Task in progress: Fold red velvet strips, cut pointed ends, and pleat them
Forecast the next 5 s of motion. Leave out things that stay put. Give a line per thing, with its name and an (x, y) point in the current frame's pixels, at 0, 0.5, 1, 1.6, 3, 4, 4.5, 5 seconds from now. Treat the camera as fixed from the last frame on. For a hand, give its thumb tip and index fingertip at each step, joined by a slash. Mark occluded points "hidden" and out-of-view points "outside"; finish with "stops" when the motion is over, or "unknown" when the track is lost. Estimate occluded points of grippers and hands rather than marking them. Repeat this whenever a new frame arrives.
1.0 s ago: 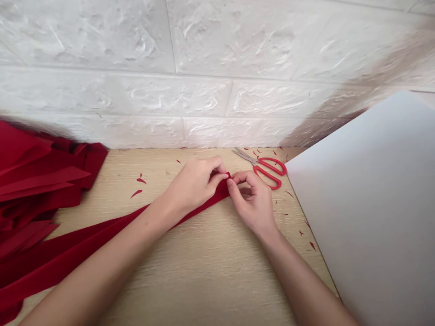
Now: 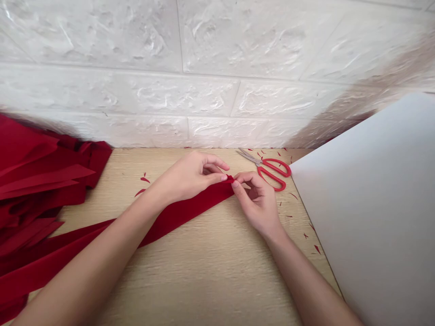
long red velvet strip: (94, 232) (102, 231) (106, 232) (106, 233) (109, 233) (100, 233) (100, 236) (104, 236)
left hand: (227, 176)/(230, 172) (223, 175)/(232, 168) (224, 175)/(233, 169) (226, 176)/(232, 172) (229, 180)/(233, 172) (217, 164)/(215, 167) (216, 162)/(211, 170) (225, 173)/(221, 182)
right hand: (233, 181)/(233, 185) (233, 182)/(234, 187) (233, 183)/(230, 180) (229, 182)/(230, 186) (231, 183)/(229, 188) (232, 182)/(235, 186) (235, 179)/(249, 179) (236, 181)/(236, 175)

